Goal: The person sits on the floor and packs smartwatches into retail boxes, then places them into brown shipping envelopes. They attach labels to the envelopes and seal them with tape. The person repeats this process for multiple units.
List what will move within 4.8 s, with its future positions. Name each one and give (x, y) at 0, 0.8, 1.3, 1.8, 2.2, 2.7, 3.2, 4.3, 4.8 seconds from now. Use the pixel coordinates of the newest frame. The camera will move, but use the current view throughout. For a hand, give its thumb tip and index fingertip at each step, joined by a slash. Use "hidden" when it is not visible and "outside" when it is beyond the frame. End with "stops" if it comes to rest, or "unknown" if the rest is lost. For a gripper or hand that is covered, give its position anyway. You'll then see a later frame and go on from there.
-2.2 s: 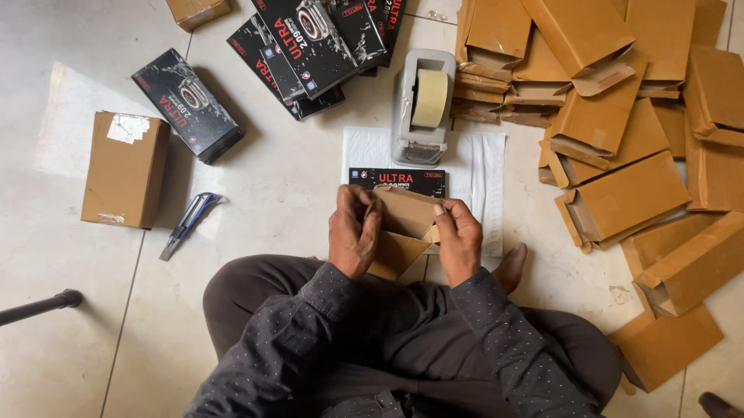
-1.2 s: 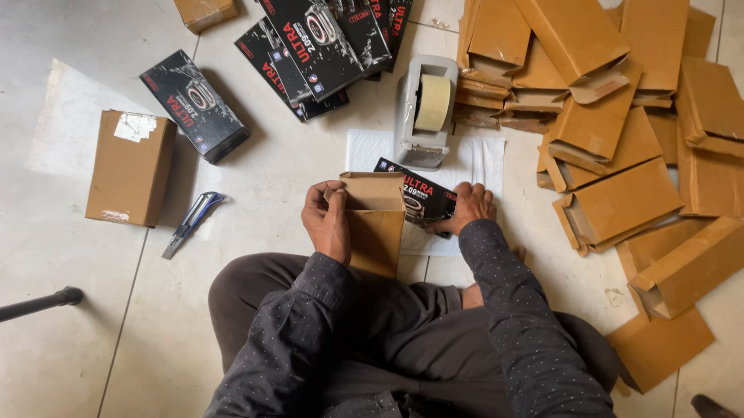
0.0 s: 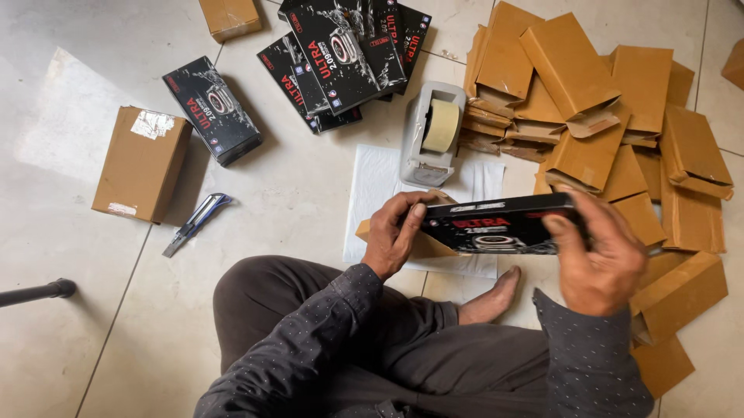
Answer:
brown cardboard shipping box: (416, 242) (412, 232) (419, 248) (419, 250) (418, 253) (421, 253) (409, 236) (397, 245) (391, 233)
black Ultra smartwatch box: (502, 226) (426, 193) hidden hidden hidden hidden hidden hidden hidden
left hand: (421, 206)/(429, 198) (405, 191)/(412, 176) (415, 195)/(418, 194) (421, 187)/(422, 188) (428, 192)/(425, 196) (429, 196)/(419, 205) (418, 194)/(408, 187) (407, 205)/(401, 187) (397, 198)/(390, 181)
right hand: (549, 219)/(565, 194) (434, 215)/(447, 192) (468, 204)/(457, 203) (458, 203)/(450, 201) (447, 202)/(446, 206) (457, 207)/(445, 206) (465, 181)/(455, 179) (422, 189)/(419, 200) (422, 200)/(422, 209)

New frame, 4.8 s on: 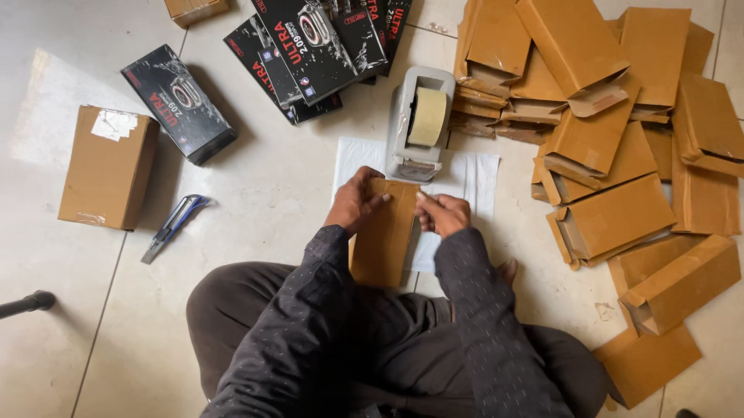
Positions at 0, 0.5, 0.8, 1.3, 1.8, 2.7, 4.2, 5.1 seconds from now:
brown cardboard shipping box: (385, 233) (422, 251) (434, 273) (432, 288) (411, 261) (410, 252) (411, 219) (412, 227)
piece of clear tape: (416, 193) (424, 255) (429, 280) (427, 304) (409, 283) hidden hidden hidden
left hand: (390, 195)/(383, 177) (411, 267)/(403, 246) (412, 294)/(413, 260) (409, 310)/(441, 285) (394, 285)/(417, 245) (418, 260)/(394, 244) (290, 180)/(305, 175) (359, 194)/(361, 206)
right hand: (419, 195)/(419, 204) (430, 254)/(433, 269) (437, 277)/(443, 297) (432, 316)/(437, 318) (440, 288)/(461, 263) (403, 257)/(419, 230) (483, 201)/(490, 200) (422, 215)/(477, 201)

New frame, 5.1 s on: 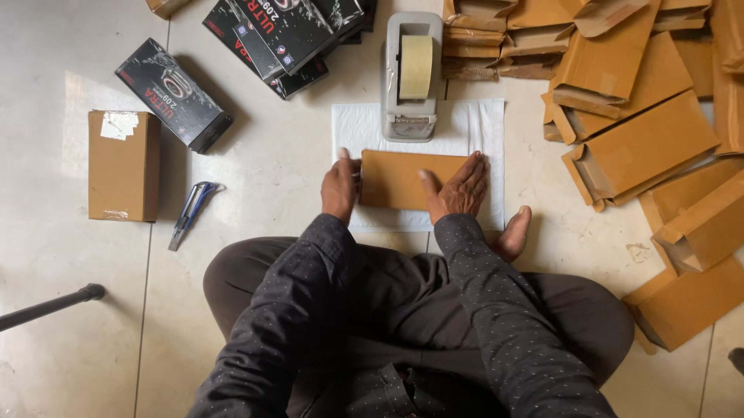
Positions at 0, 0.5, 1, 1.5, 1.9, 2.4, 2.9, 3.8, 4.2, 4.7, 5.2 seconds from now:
brown cardboard shipping box: (416, 181) (418, 186) (412, 187) (405, 179) (405, 185) (405, 184) (405, 186) (407, 188) (404, 167) (407, 186) (418, 172)
left hand: (351, 151)/(360, 164) (374, 153)/(362, 151) (385, 167)/(363, 153) (400, 166)/(368, 151) (396, 167)/(368, 153) (394, 166)/(369, 153) (386, 161)/(370, 151) (378, 158)/(355, 151) (321, 150)/(350, 149) (374, 164)/(358, 160) (353, 168)/(353, 165)
right hand: (422, 167)/(483, 145) (479, 160)/(474, 152) (427, 175)/(471, 159) (416, 171)/(441, 153) (413, 171)/(438, 153) (414, 169)/(441, 149) (422, 164)/(438, 151) (438, 158)/(461, 151) (493, 153)/(467, 157) (430, 164)/(467, 154) (456, 160)/(480, 157)

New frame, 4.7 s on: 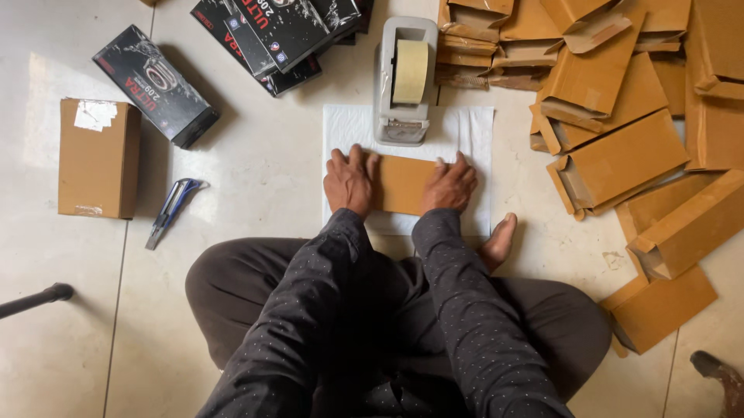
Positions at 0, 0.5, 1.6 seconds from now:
brown cardboard shipping box: (403, 185) (414, 171) (410, 181)
left hand: (374, 161)/(357, 157) (352, 165)/(350, 162) (401, 160)/(369, 134)
right hand: (427, 163)/(463, 154) (453, 160)/(476, 158) (421, 170)/(453, 142)

